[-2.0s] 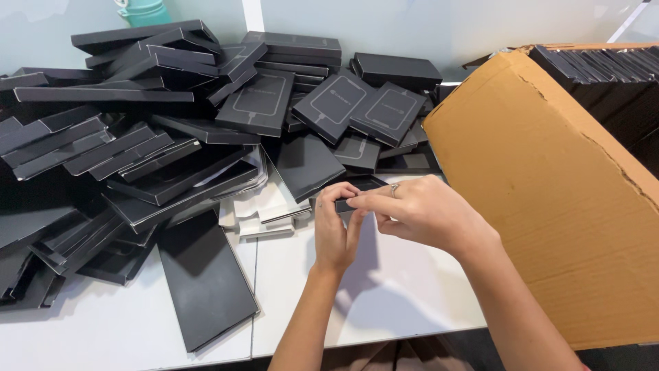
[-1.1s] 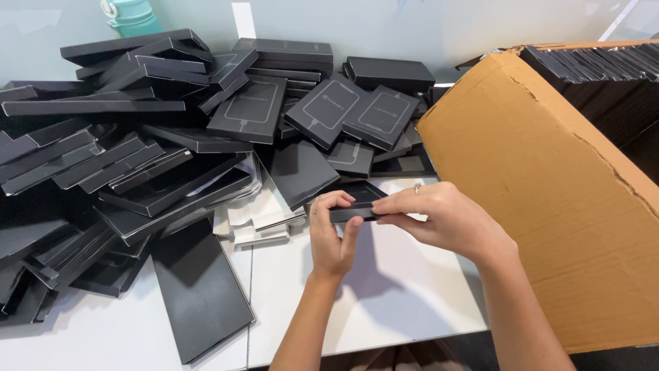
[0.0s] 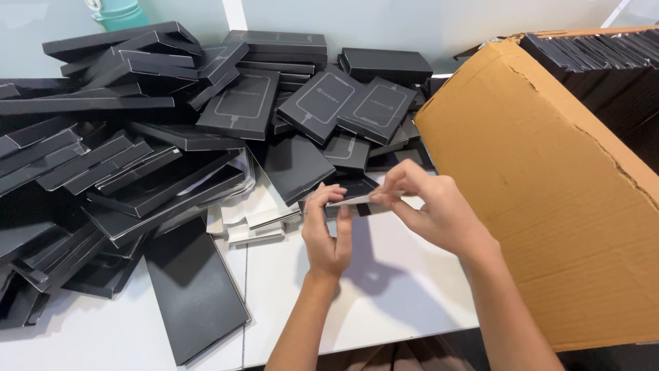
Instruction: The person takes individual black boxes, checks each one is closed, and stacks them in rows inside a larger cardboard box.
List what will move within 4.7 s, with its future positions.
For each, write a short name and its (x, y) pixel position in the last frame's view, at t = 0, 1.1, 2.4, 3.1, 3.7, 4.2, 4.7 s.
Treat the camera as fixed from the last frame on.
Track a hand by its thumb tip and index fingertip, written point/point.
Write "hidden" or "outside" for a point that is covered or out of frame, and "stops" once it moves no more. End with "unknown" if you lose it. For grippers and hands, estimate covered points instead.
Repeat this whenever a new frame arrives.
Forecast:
slim black product box: (350, 200) (345, 189) (351, 188) (346, 187) stops
left hand: (344, 206)/(339, 196) (355, 207)/(336, 192) (359, 209)/(358, 209) (357, 205)/(352, 200) (350, 208)/(345, 195) (320, 205)/(311, 197) (330, 201)/(313, 193)
right hand: (386, 198)/(389, 189) (393, 196)/(371, 187) (384, 175)/(379, 171) (391, 187)/(377, 181) (392, 206)/(370, 197) (383, 207)/(387, 202) (382, 197)/(379, 186)

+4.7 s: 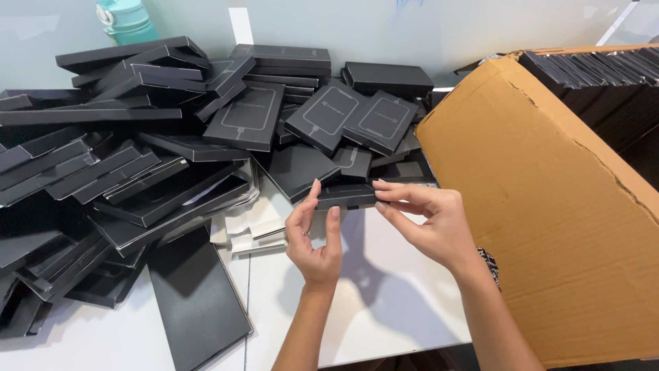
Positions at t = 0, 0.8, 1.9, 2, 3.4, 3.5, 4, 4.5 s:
slim black product box: (347, 197) (346, 195) (355, 211) (355, 210) outside outside outside outside
left hand: (333, 210)/(316, 201) (341, 206)/(328, 197) (327, 193)/(323, 179) (328, 194)/(323, 180) (444, 197)/(439, 180) (480, 181)/(471, 158) (599, 112)/(599, 69) (561, 101)/(544, 55)
right hand: (384, 206)/(381, 195) (376, 203)/(377, 194) (378, 190)/(381, 175) (377, 190)/(382, 175) outside outside outside outside

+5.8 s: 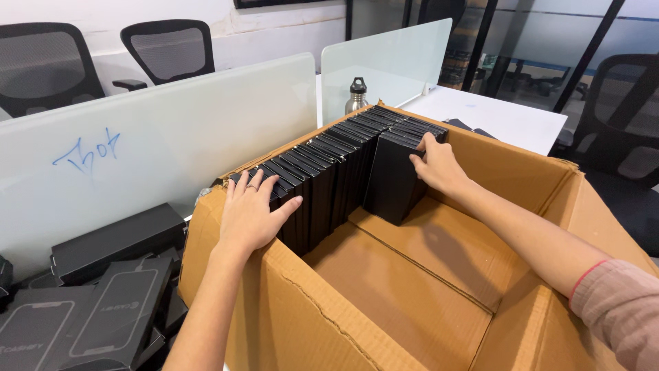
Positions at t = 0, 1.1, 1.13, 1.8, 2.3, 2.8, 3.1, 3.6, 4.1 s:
slim black product box: (395, 177) (393, 183) (393, 185) (414, 179) stops
slim black product box: (119, 312) (119, 312) (119, 312) (119, 312) (119, 312) (107, 308) (53, 326) (62, 360) (73, 343)
left hand: (298, 200)/(272, 175) (289, 190)/(263, 165) (287, 189)/(261, 165) (113, 319)/(67, 298) (91, 350)/(65, 339) (87, 356)/(66, 349) outside outside outside
right hand: (413, 156)/(423, 152) (383, 167)/(387, 149) (379, 168)/(380, 150) (128, 270)/(115, 234) (127, 323)/(167, 279) (116, 323)/(142, 280) (83, 349)/(128, 288) outside outside

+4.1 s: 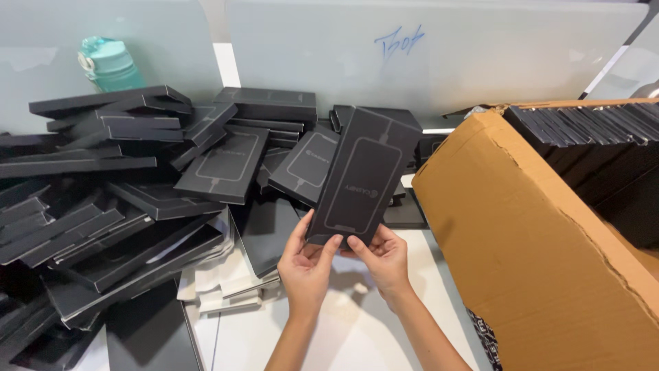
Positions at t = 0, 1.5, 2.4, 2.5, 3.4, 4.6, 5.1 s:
slim black product box: (364, 177) (325, 224) (308, 243) (306, 246) (278, 257) stops
left hand: (336, 238)/(311, 210) (269, 224)/(274, 210) (256, 226)/(237, 218) (255, 224)/(234, 215) (361, 273)/(331, 212) (355, 269)/(330, 218) (362, 272)/(331, 219)
right hand: (351, 239)/(351, 224) (399, 224)/(407, 201) (380, 237)/(376, 221) (375, 243)/(372, 224) (346, 258)/(343, 241) (346, 260)/(344, 238) (351, 257)/(347, 237)

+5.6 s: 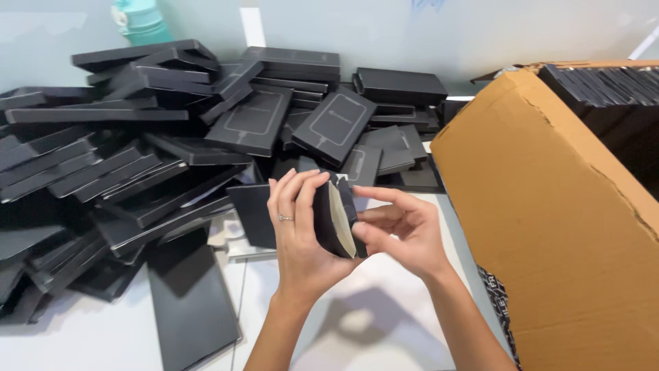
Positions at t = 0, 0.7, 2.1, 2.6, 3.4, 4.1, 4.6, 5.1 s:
slim black product box: (299, 215) (271, 253) (282, 246) (278, 246) (284, 231) (277, 232) (275, 236) (274, 239)
left hand: (382, 235)/(321, 175) (342, 276)/(247, 226) (337, 258)/(255, 221) (313, 249)/(247, 206) (336, 247)/(242, 194) (336, 268)/(250, 208) (327, 268)/(240, 206) (325, 266)/(226, 198)
right hand: (364, 228)/(360, 188) (320, 263)/(313, 241) (310, 286)/(290, 269) (310, 293)/(255, 285) (315, 272)/(269, 252) (309, 261)/(293, 218) (299, 286)/(287, 219) (303, 296)/(288, 217)

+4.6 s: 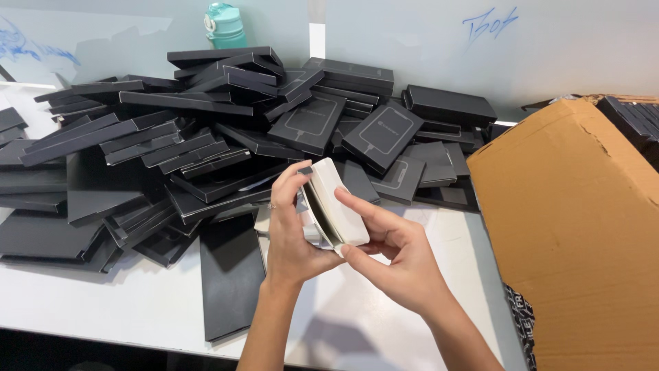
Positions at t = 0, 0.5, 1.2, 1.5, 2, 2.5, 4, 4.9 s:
slim black product box: (329, 206) (329, 208) (326, 213) (332, 213) (416, 224) (412, 226) (403, 226) (404, 229)
left hand: (369, 242)/(307, 176) (367, 240)/(297, 167) (364, 243)/(292, 171) (375, 251)/(301, 169) (456, 265)/(397, 181) (412, 224)/(405, 200) (389, 192)/(393, 182) (387, 195)/(391, 188)
right hand: (346, 251)/(341, 193) (348, 259)/(342, 192) (347, 277)/(338, 198) (347, 269)/(344, 202) (429, 248)/(428, 203) (440, 230)/(432, 200) (436, 201)/(424, 192) (436, 197)/(420, 196)

